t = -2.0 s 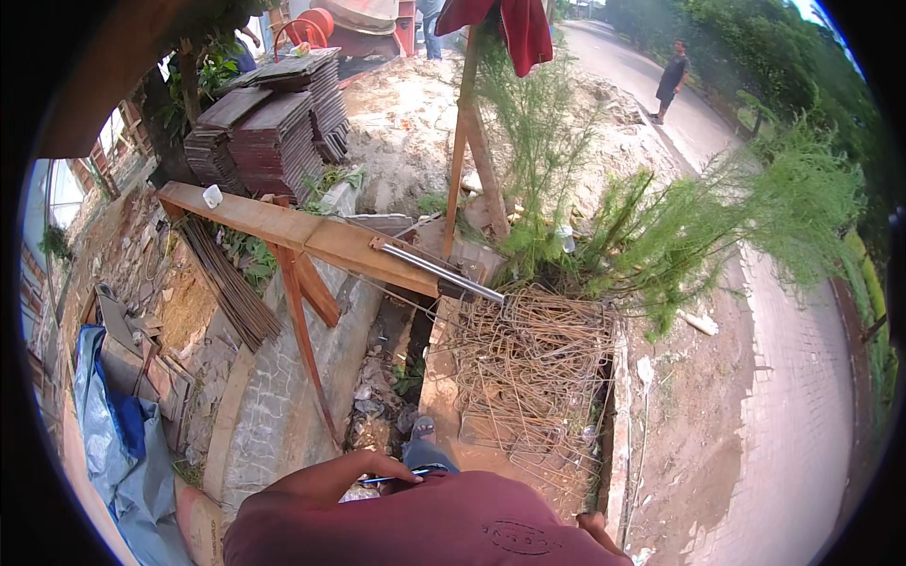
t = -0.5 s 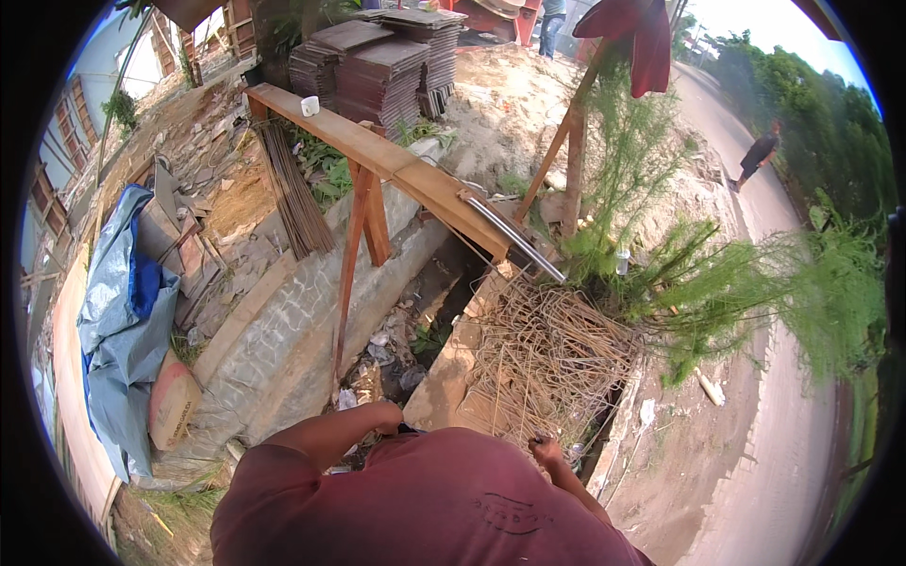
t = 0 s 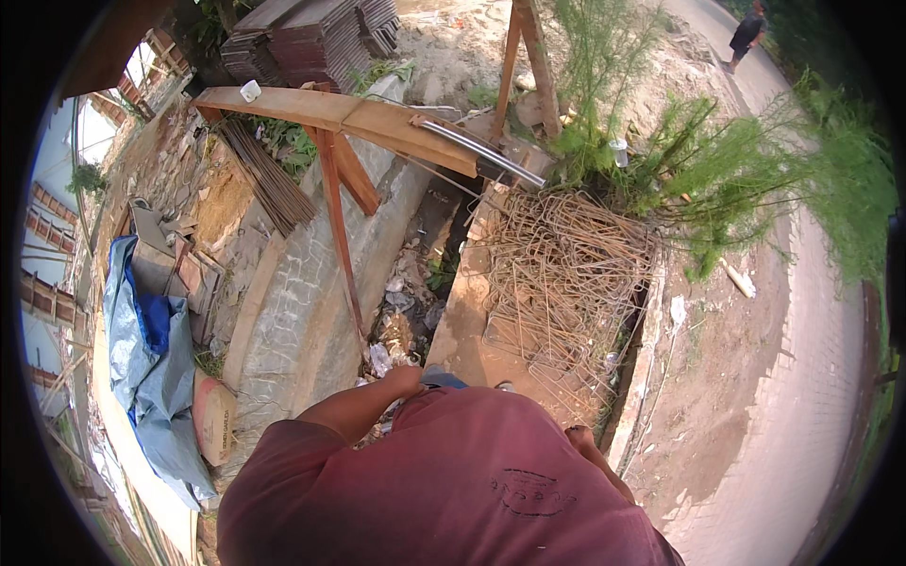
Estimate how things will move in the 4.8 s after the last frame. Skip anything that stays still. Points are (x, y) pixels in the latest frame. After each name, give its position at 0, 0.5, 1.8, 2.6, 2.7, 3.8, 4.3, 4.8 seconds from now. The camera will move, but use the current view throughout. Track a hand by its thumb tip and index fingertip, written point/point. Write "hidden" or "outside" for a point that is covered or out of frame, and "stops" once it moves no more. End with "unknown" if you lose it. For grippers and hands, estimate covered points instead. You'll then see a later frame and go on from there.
chrome-handled rebar bending wrench: (478, 149) (478, 149) (478, 149) (478, 149) (478, 149) (540, 188) (539, 240) (546, 208)
small green lighter: (538, 354) (498, 342) hidden hidden hidden hidden hidden hidden
left hand: (423, 394)/(417, 387) (475, 339)/(495, 357) (423, 406)/(419, 406) (409, 363)/(407, 355) (410, 357)/(407, 348) (413, 129)/(417, 112) (415, 128)/(416, 107) (425, 128)/(429, 119)
right hand: (567, 439)/(567, 436) (494, 352)/(499, 331) (547, 425)/(546, 419) (573, 289)/(574, 280) (571, 268)/(573, 256) (564, 275)/(579, 286) (554, 323)/(568, 327) (547, 291)/(560, 305)

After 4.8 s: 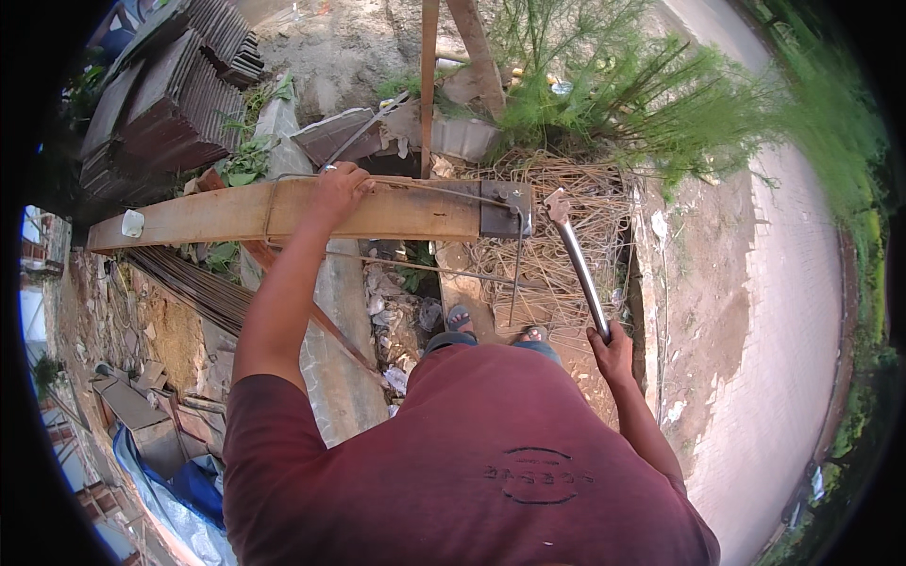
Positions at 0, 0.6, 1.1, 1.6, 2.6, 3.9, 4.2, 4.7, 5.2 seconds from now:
chrome-handled rebar bending wrench: (579, 265) (463, 210) (400, 202) (430, 121) (393, 82) (578, 198) (561, 215) (595, 199) (548, 121)
rectangular bent rebar stirrup: (399, 226) (399, 228) (396, 225) (391, 230) hidden (397, 227) (397, 226) (389, 226) (399, 251)
left hand: (368, 188)/(365, 170) (307, 200)/(280, 181) stops
right hand: (591, 331)/(606, 338) (519, 286)/(527, 285) (442, 260)/(459, 259) (464, 254)/(469, 256) (463, 226)/(463, 226) (573, 289)/(585, 297) (548, 288)/(554, 291) (562, 263)/(571, 266) (537, 172)/(541, 168)

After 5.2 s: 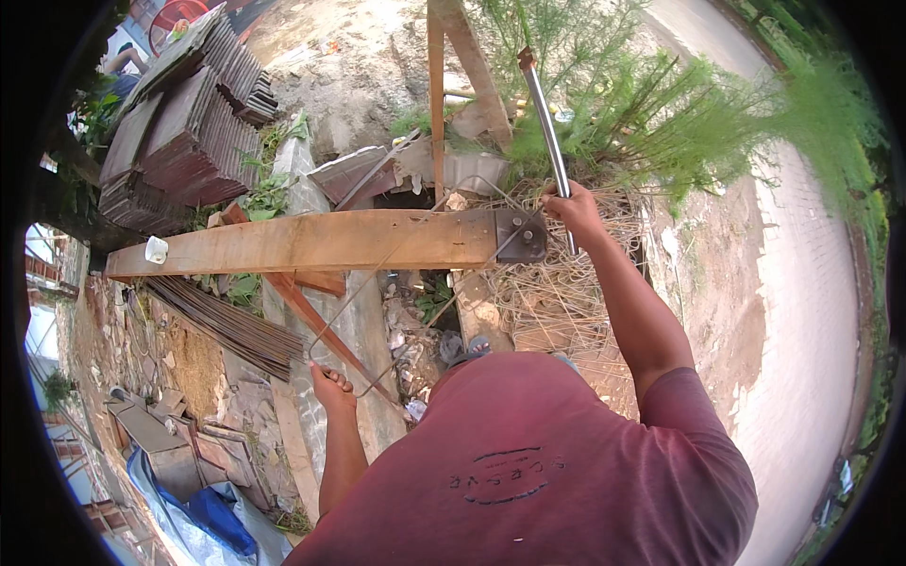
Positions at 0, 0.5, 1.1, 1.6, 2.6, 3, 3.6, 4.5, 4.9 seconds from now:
chrome-handled rebar bending wrench: (553, 149) (549, 167) (573, 258) (552, 274) (595, 278) (601, 264) (583, 291) (581, 270) (544, 247)
rectangular bent rebar stirrup: (422, 280) (425, 287) (422, 268) (420, 253) hidden hidden hidden (423, 261) (419, 264)
left hand: (311, 360)/(327, 370) (314, 364)/(330, 376) (274, 264)/(282, 273) (306, 237)/(293, 228) unknown
right hand: (548, 198)/(551, 194) (553, 233)/(560, 234) (554, 319)/(558, 323) (533, 323)/(537, 327) (635, 310)/(653, 310) (643, 285)/(663, 287) (621, 330)/(639, 337) (597, 331)/(607, 332) (552, 320)/(557, 320)

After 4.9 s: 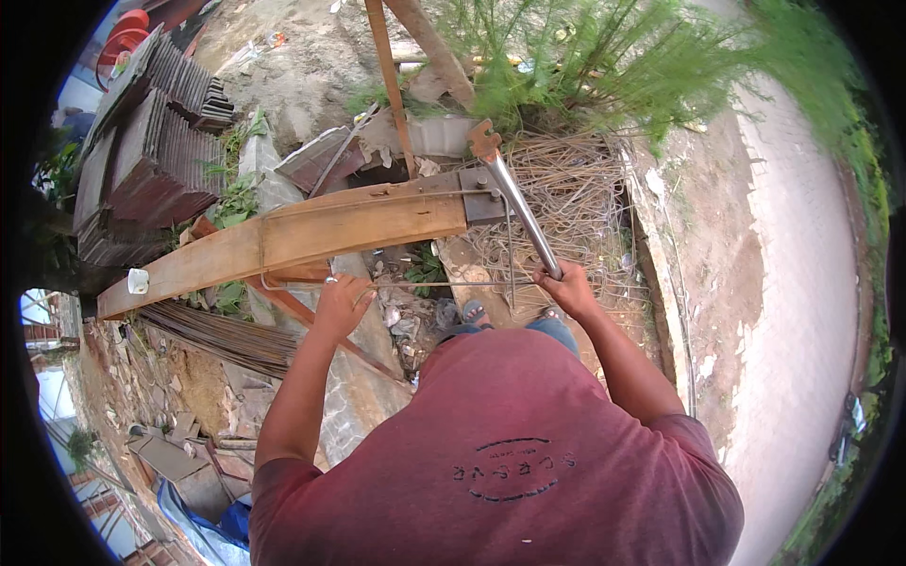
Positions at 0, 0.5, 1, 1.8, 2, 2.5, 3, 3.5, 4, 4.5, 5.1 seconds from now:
chrome-handled rebar bending wrench: (518, 202) (523, 249) (600, 196) (548, 193) (535, 207) (540, 206) (584, 218) (603, 183) (549, 128) (532, 130) (542, 149)
rectangular bent rebar stirrup: (389, 241) (392, 265) (400, 239) (388, 249) (386, 236) (379, 235) (388, 234) (392, 240) (409, 251) stops
left hand: (373, 298)/(368, 286) (380, 317)/(374, 311) (365, 285)/(359, 279) (359, 216)/(352, 216) (364, 197)/(358, 193) (378, 196)/(370, 186) (375, 196)/(361, 182) (374, 190)/(349, 184) (369, 197)/(346, 187) stops
right hand: (538, 278)/(543, 277) (535, 313)/(543, 316) (585, 264)/(588, 268) (521, 247)/(524, 257) (509, 248)/(511, 261) (515, 240)/(518, 254) (599, 272)/(615, 278) (642, 166)/(655, 165) (566, 87)/(565, 84) (538, 83)/(535, 84) (567, 96)/(564, 93)

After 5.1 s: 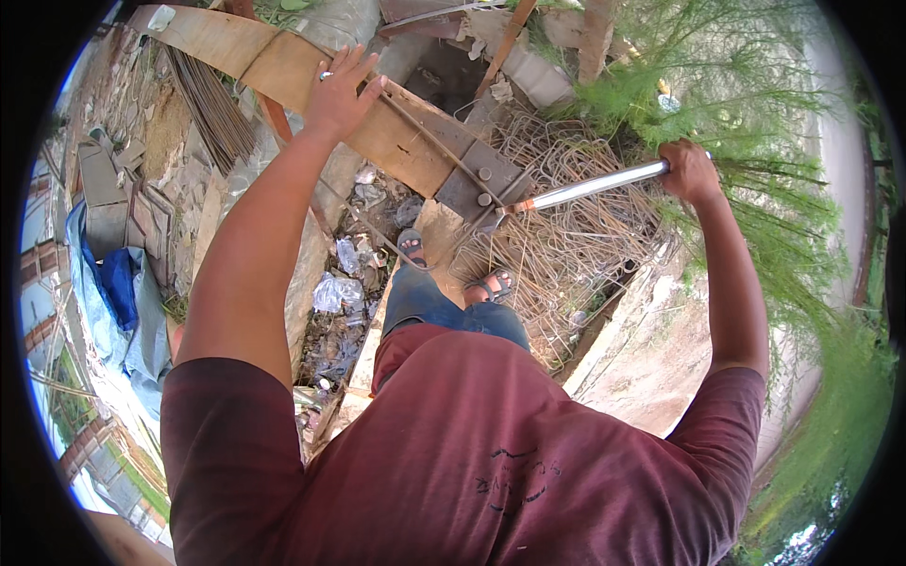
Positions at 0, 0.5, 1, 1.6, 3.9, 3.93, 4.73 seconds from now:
chrome-handled rebar bending wrench: (595, 185) (606, 212) (561, 277) (621, 316) (566, 316) (571, 317) (561, 287)
rectangular bent rebar stirrup: (371, 164) (376, 148) (384, 125) (337, 165) (402, 219) stops
left hand: (381, 83)/(374, 54) (369, 88)/(375, 50) (386, 85)/(390, 45) (360, 228)/(367, 212) (367, 172)/(365, 198) (366, 172)/(364, 199) (366, 162)/(364, 189)
right hand: (667, 170)/(668, 165) (682, 230)/(684, 228) (581, 346)/(584, 359) (571, 346)/(562, 359) (591, 375)/(610, 389) (595, 374)/(614, 388) (590, 347)/(600, 364)

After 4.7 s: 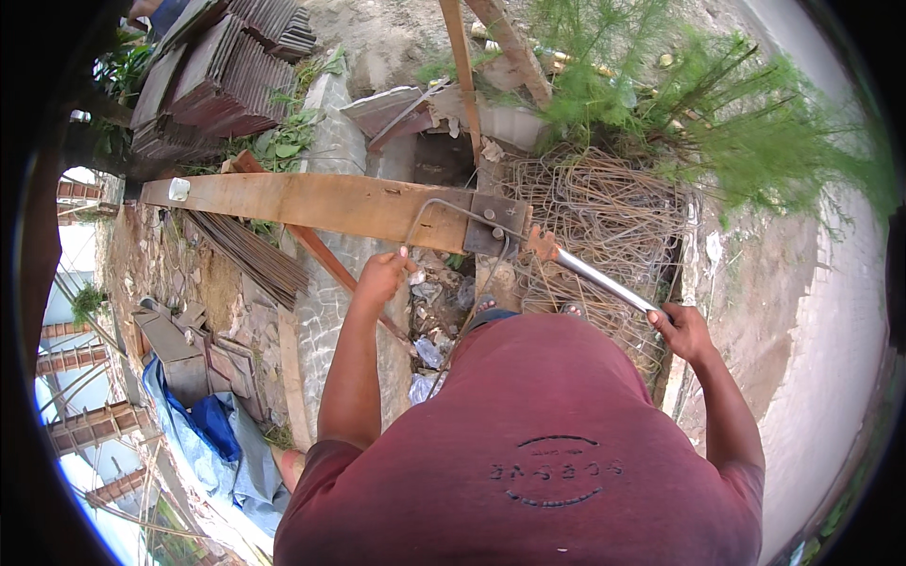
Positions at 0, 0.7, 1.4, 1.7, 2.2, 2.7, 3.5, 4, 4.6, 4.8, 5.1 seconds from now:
chrome-handled rebar bending wrench: (600, 279) (595, 271) (609, 280) (590, 269) (589, 266) (619, 205) (595, 172) (587, 176) (605, 228) (601, 239) (596, 262)
rectangular bent rebar stirrup: (449, 280) (450, 278) (450, 281) (448, 281) (449, 278) (450, 284) (457, 283) (439, 297) (433, 296) (430, 299) (425, 303)
left hand: (405, 249)/(412, 270) (414, 250)/(416, 277) (407, 251)/(405, 277) (409, 250)/(408, 278) (407, 250)/(407, 278) (409, 248)/(409, 277) (410, 245)/(411, 274) (401, 241)/(401, 266) (412, 227)/(411, 253) stops
right hand: (647, 315)/(667, 328) (642, 310)/(663, 323) (655, 315)/(681, 322) (642, 306)/(663, 328) (640, 306)/(663, 318) (662, 182)/(670, 177) (621, 137)/(626, 133) (645, 151)/(646, 146) (666, 250)/(691, 241) (662, 266)/(691, 269) (641, 303)/(665, 311)

